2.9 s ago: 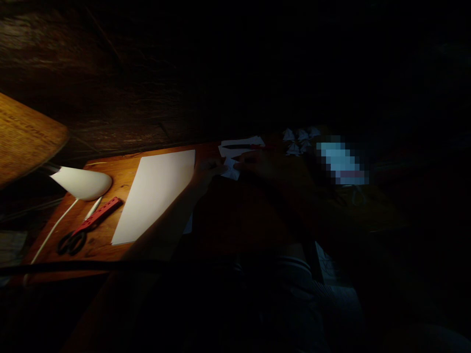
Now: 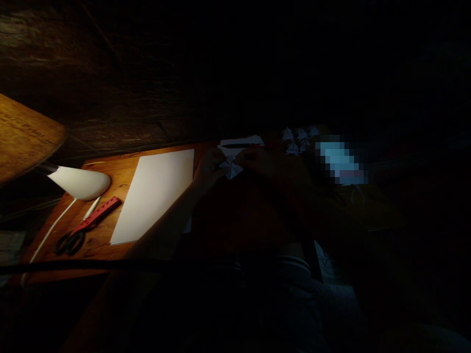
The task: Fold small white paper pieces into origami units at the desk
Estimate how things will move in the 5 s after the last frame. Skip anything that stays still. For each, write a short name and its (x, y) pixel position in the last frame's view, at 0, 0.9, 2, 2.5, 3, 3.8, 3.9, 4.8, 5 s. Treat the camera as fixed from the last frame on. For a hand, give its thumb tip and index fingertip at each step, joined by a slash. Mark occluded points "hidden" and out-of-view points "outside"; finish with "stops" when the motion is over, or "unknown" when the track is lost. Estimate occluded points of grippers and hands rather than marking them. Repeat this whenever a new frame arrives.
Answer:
left hand: (232, 169)/(224, 156) (232, 168)/(228, 164) (231, 171)/(225, 173) (231, 166)/(226, 170) (231, 167)/(230, 168) (228, 163)/(226, 167) (227, 163)/(224, 167) (231, 167)/(227, 164) (228, 160)/(226, 160)
right hand: (231, 161)/(237, 164) (228, 173)/(235, 169) (232, 173)/(238, 174) (231, 169)/(243, 171) (230, 172)/(230, 172) (225, 167)/(232, 169) (226, 166)/(235, 169) (229, 165)/(237, 166) (230, 163)/(238, 166)

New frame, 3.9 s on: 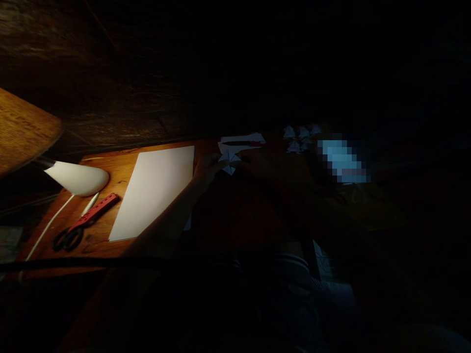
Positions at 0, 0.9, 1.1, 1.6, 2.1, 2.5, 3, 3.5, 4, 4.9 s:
small folded white paper piece: (230, 161) (230, 158) (229, 157) (229, 157) (229, 154) (229, 155) (230, 163) (235, 172) (231, 172) (236, 174)
left hand: (228, 160)/(224, 165) (232, 164)/(228, 161) (229, 157)/(227, 158) (225, 153)/(225, 156) (224, 156)/(222, 158) (219, 153)/(221, 154) (225, 160)/(224, 157) (233, 173)/(238, 170) (232, 175)/(235, 174) (234, 174)/(236, 175)
right hand: (227, 163)/(235, 166) (230, 162)/(238, 163) (231, 161)/(239, 163) (232, 160)/(240, 164) (234, 154)/(236, 155) (234, 155)/(233, 155) (234, 161)/(234, 159) (244, 167)/(240, 166) (241, 175)/(237, 174) (242, 171)/(240, 172)

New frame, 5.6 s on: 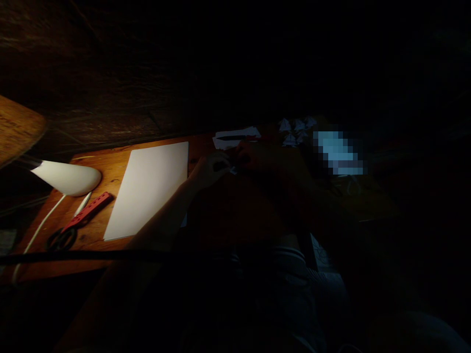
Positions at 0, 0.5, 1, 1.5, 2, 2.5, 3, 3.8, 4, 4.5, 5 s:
left hand: (227, 169)/(230, 169) (228, 168)/(230, 169) (226, 169)/(232, 166) (229, 168)/(232, 169) (229, 168)/(234, 167) (223, 170)/(235, 172) (218, 172)/(233, 173) (219, 175)/(235, 175) (219, 176)/(234, 176) (221, 176)/(236, 175) (214, 174)/(233, 174)

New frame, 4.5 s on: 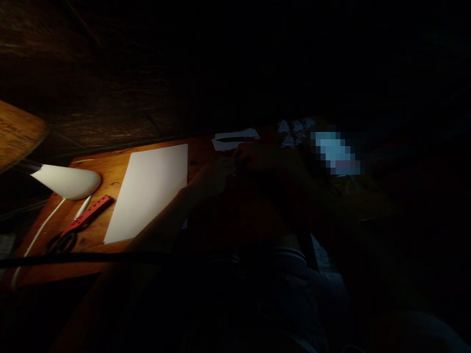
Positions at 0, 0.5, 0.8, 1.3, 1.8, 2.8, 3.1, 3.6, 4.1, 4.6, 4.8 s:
left hand: (221, 177)/(236, 177) (214, 175)/(233, 176) (215, 175)/(234, 176) (215, 177)/(233, 174) (215, 177)/(232, 173) (229, 168)/(233, 170) (229, 169)/(232, 171) (227, 169)/(232, 171) (227, 169)/(231, 170) (227, 169)/(231, 170) (227, 170)/(230, 163)
right hand: (243, 166)/(236, 167) (242, 167)/(235, 170) (243, 167)/(236, 170) (244, 166)/(237, 170) (243, 166)/(238, 170) (238, 167)/(234, 166) (238, 167)/(235, 168) (240, 166)/(237, 169) (238, 166)/(234, 166) (240, 166)/(233, 159) (239, 166)/(231, 157)

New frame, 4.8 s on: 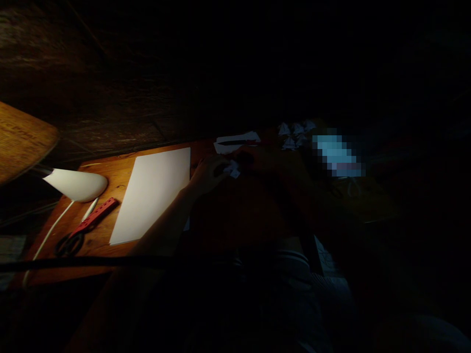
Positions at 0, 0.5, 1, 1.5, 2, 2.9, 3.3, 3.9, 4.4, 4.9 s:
small folded white paper piece: (232, 170) (233, 169) (229, 163) (223, 164) (223, 163) (221, 166) (221, 166) stops
left hand: (228, 173)/(231, 166) (229, 176)/(236, 171) (224, 166)/(227, 166) (229, 165)/(224, 163) (227, 163)/(224, 163) (226, 165)/(224, 166) (225, 166)/(223, 166) (229, 167)/(224, 170) (230, 172)/(226, 171) (224, 171)/(221, 171)
right hand: (240, 169)/(232, 160) (239, 166)/(232, 158) (237, 166)/(233, 164) (226, 163)/(231, 163) (226, 168)/(231, 161) (226, 162)/(232, 161) (227, 161)/(229, 161) (233, 166)/(230, 165) (230, 166)/(231, 167) (228, 167)/(227, 167)

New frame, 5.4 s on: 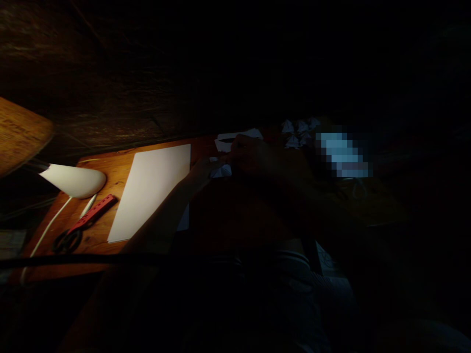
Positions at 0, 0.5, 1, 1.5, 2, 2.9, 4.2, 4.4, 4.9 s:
right hand: (231, 160)/(225, 162) (230, 159)/(225, 163) (231, 161)/(226, 164) (233, 154)/(230, 155) (228, 165)/(233, 168) (232, 162)/(229, 164) (229, 163)/(229, 166) (230, 163)/(229, 166) (229, 159)/(233, 163)

